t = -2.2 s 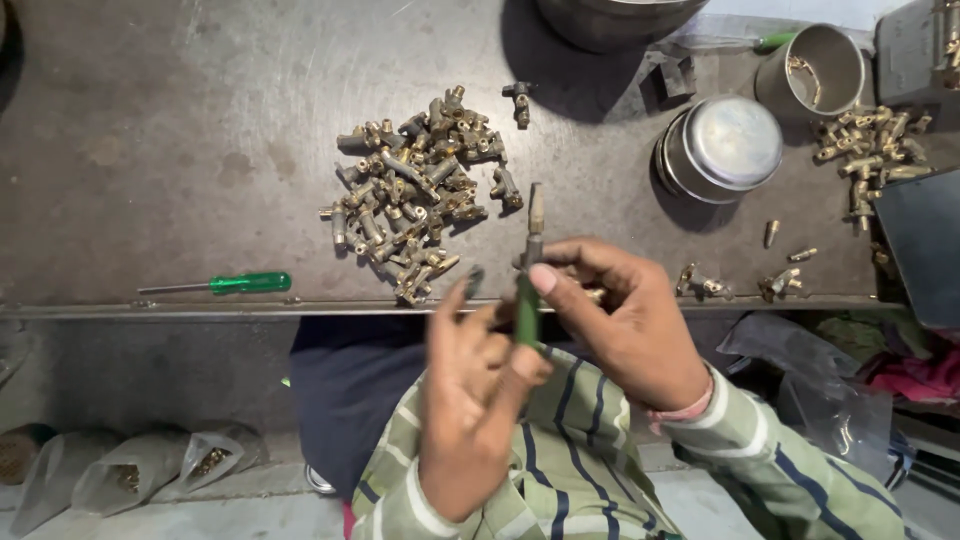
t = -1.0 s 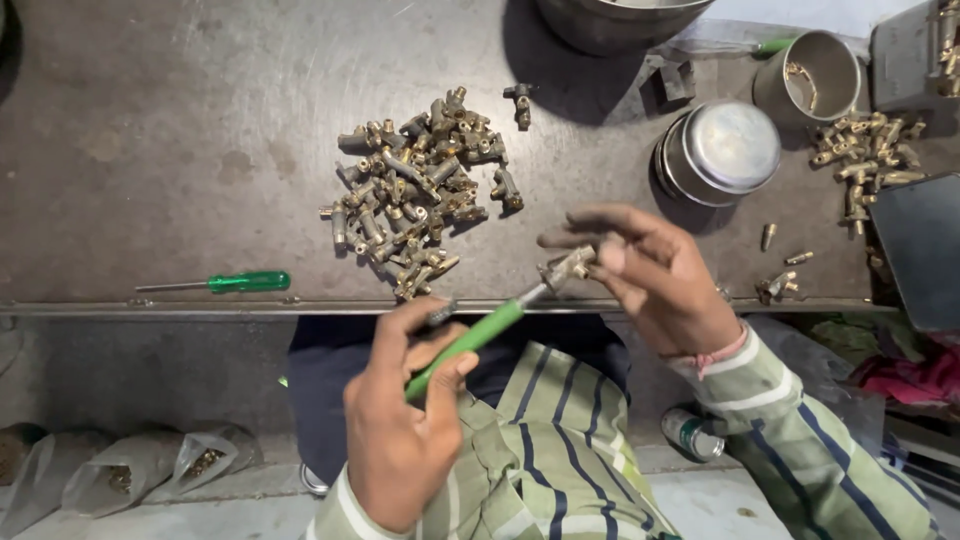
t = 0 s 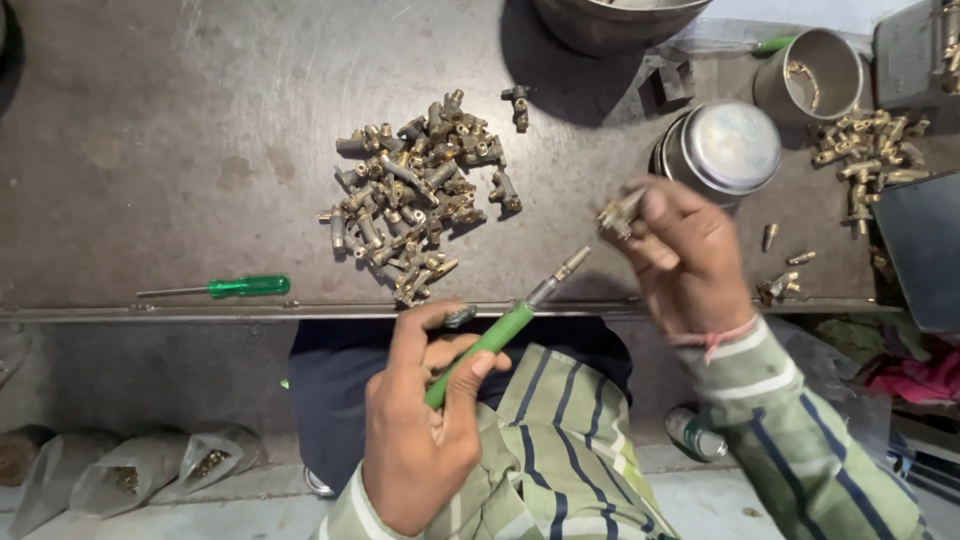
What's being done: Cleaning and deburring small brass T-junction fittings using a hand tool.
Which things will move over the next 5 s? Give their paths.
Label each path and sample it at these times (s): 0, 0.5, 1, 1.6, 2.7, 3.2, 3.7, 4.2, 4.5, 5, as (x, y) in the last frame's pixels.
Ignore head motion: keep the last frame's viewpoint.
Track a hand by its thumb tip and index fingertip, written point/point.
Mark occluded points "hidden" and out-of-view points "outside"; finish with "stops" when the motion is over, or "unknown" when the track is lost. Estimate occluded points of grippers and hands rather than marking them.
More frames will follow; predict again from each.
green-handled deburring tool: (492, 339) (475, 325) (453, 331) (428, 310) (425, 368) (507, 337) (618, 377) (622, 383) (585, 362) (479, 327)
brass T-junction fitting: (622, 214) (559, 262) (518, 311) hidden hidden hidden hidden hidden hidden hidden
brass T-junction fitting: (506, 192) (506, 192) (506, 192) (521, 213) (469, 315) (564, 327) (619, 325) (607, 316) (600, 310) (597, 236)
left hand: (480, 352)/(463, 307) (451, 352)/(447, 318) (449, 328)/(443, 266) (420, 332)/(393, 281) (412, 390)/(399, 356) (482, 362)/(452, 303) (473, 359)/(478, 281) (468, 352)/(505, 272) (506, 370)/(464, 273) (452, 355)/(429, 322)
right hand: (639, 215)/(615, 202) (588, 250)/(557, 244) (616, 212)/(594, 205) (535, 216)/(531, 196) (548, 267)/(535, 249) (561, 295)/(529, 280) (579, 335)/(552, 289) (578, 331)/(544, 293) (556, 312)/(531, 282) (629, 217)/(604, 200)

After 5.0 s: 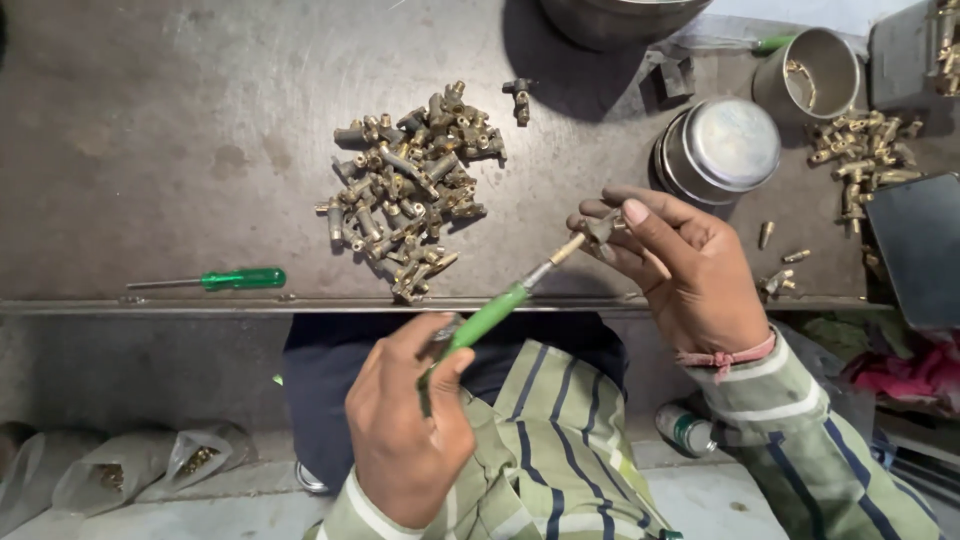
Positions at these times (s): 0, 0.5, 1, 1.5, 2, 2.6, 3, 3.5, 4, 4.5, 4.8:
green-handled deburring tool: (483, 321) (488, 307) (474, 336) (499, 335) (483, 326) (474, 343) (529, 227) (413, 314) (507, 311) (458, 370) (393, 372)
brass T-junction fitting: (603, 229) (566, 251) (565, 262) (580, 260) (568, 248) (571, 276) (703, 50) hidden hidden hidden hidden
brass T-junction fitting: (519, 99) (519, 99) (519, 99) (519, 99) (519, 99) (519, 99) (519, 99) (539, 116) (576, 264) (532, 317) (435, 318)
left hand: (456, 348)/(433, 315) (453, 344)/(451, 301) (436, 350)/(421, 299) (470, 349)/(457, 303) (470, 337)/(451, 291) (462, 351)/(446, 300) (507, 265)/(489, 188) (402, 334)/(373, 286) (480, 351)/(490, 302) (450, 387)/(432, 327) (386, 397)/(370, 368)
right hand: (633, 212)/(607, 195) (592, 241)/(569, 224) (583, 261)/(566, 253) (600, 255)/(581, 239) (600, 239)/(572, 225) (586, 276)/(568, 255) (604, 178)/(594, 174) (525, 125)/(529, 98) (581, 274)/(568, 234) (542, 326)/(521, 282) (519, 278)/(505, 250)

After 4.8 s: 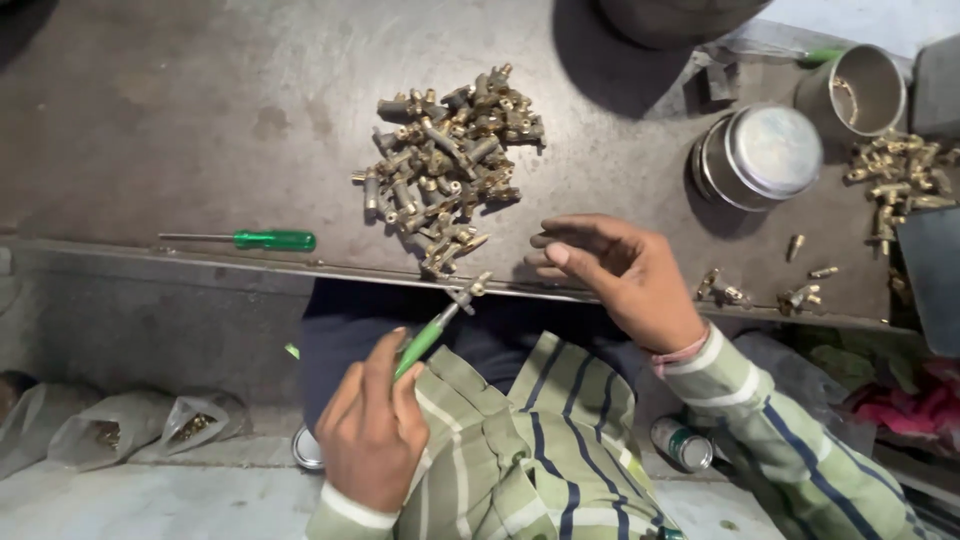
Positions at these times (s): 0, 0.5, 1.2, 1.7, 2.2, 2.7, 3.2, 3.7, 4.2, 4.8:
green-handled deburring tool: (418, 345) (527, 335) (637, 366) (663, 400) (641, 380) (530, 285) (550, 294) (475, 312) (477, 312) (510, 335)
brass T-junction fitting: (470, 293) (603, 258) (653, 319) (673, 337) (658, 322) (614, 267) (646, 238) (573, 255) (565, 268) (591, 259)
left hand: (409, 370)/(397, 338) (509, 347)/(484, 291) (510, 358)/(488, 268) (491, 314)/(549, 266) (528, 344)/(542, 265) (507, 324)/(468, 270) (523, 322)/(527, 288) (448, 323)/(438, 279) (438, 331)/(449, 275) (481, 342)/(473, 307)
right hand: (553, 263)/(539, 235) (601, 252)/(581, 219) (604, 317)/(585, 277) (603, 341)/(573, 297) (588, 328)/(565, 281) (566, 275)/(562, 261) (672, 217)/(637, 206) (584, 258)/(564, 229) (583, 251)/(564, 240) (606, 264)/(586, 247)

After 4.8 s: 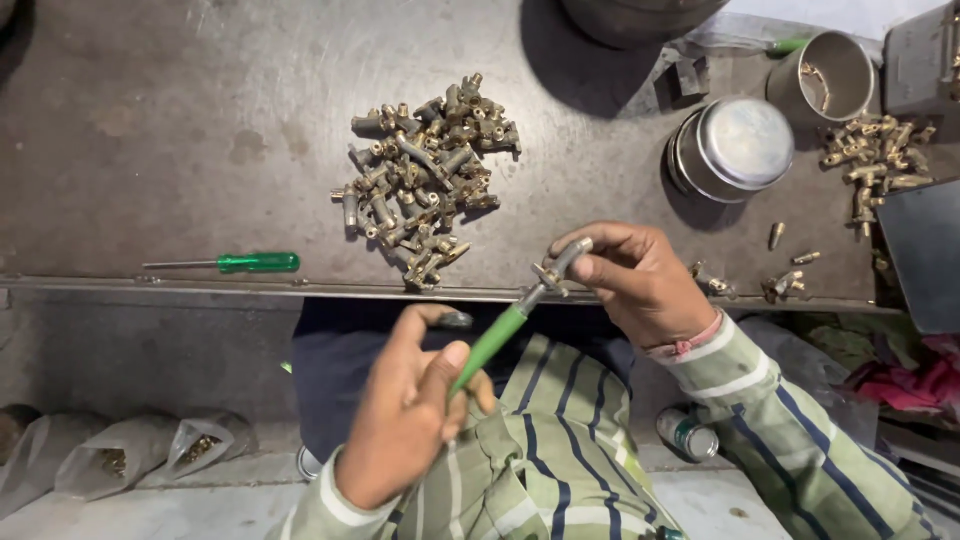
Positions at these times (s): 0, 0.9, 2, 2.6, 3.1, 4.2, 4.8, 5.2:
green-handled deburring tool: (490, 343) (507, 346) (478, 340) (443, 324) (442, 319) (473, 348) (590, 338) (640, 376)
brass T-junction fitting: (507, 138) (507, 138) (507, 138) (507, 138) (580, 176) (520, 286) hidden hidden
left hand: (461, 352)/(452, 318) (483, 345)/(487, 309) (472, 344)/(446, 288) (435, 335)/(404, 291) (437, 327)/(407, 287) (460, 359)/(436, 316) (525, 347)/(486, 269) (509, 344)/(529, 267)
right hand: (580, 268)/(560, 252) (609, 250)/(585, 237) (585, 272)/(569, 256) (564, 124)/(565, 115) (597, 177)/(581, 158) (523, 295)/(506, 267) (584, 287)/(552, 265) (596, 319)/(560, 288)

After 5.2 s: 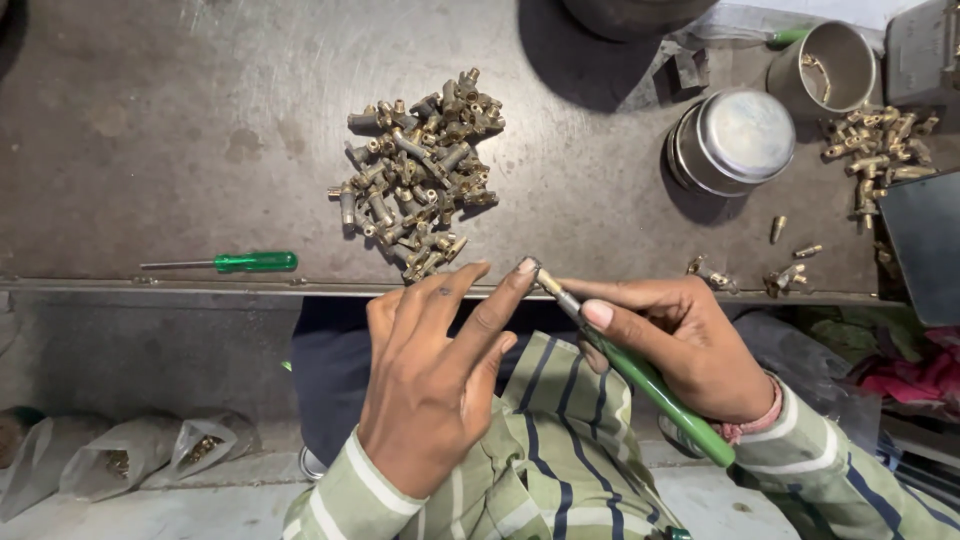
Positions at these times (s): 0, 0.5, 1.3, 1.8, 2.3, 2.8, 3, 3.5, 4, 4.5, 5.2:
green-handled deburring tool: (638, 374) (625, 358) (502, 300) (469, 328) (480, 312) (487, 323) (493, 322) (492, 327) (510, 329) (501, 310) (458, 285)
brass T-junction fitting: hidden hidden (577, 247) (562, 273) (569, 247) (570, 249) (571, 255) (562, 261) (638, 193) (568, 258) hidden
left hand: (504, 343)/(523, 264) (493, 326)/(494, 245) (465, 347)/(483, 295) (440, 340)/(428, 279) (435, 335)/(435, 282) (468, 321)/(459, 285) (473, 339)/(463, 289) (464, 345)/(451, 303) (488, 345)/(483, 295) (480, 342)/(482, 301) (454, 301)/(429, 245)
right hand: (593, 316)/(556, 285) (588, 297)/(547, 274) (606, 229)/(575, 212) (590, 257)/(569, 230) (599, 237)/(571, 217) (605, 234)/(583, 220) (602, 248)/(578, 233) (579, 253)/(563, 240) (660, 202)/(629, 201) (590, 245)/(574, 235) (586, 224)/(576, 213)

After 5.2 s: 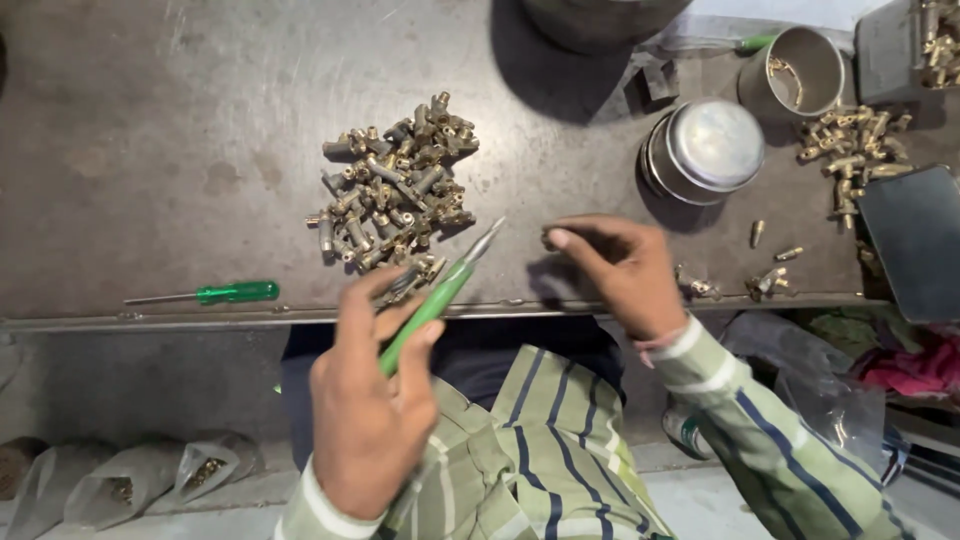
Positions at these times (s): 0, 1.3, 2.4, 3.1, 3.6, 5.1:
green-handled deburring tool: (430, 309) (454, 334) (454, 361) (415, 377) (448, 373) (515, 358)
brass T-junction fitting: hidden (504, 279) (557, 249) (473, 318) (515, 328) (578, 328)
left hand: (427, 325)/(400, 271) (446, 372)/(437, 314) (447, 371)/(417, 325) (413, 392)/(391, 350) (438, 390)/(422, 351) (486, 378)/(458, 304)
right hand: (562, 238)/(554, 227) (517, 307)/(522, 292) (582, 229)/(567, 219) (548, 283)/(526, 267) (530, 341)/(515, 309) (531, 336)/(503, 315)

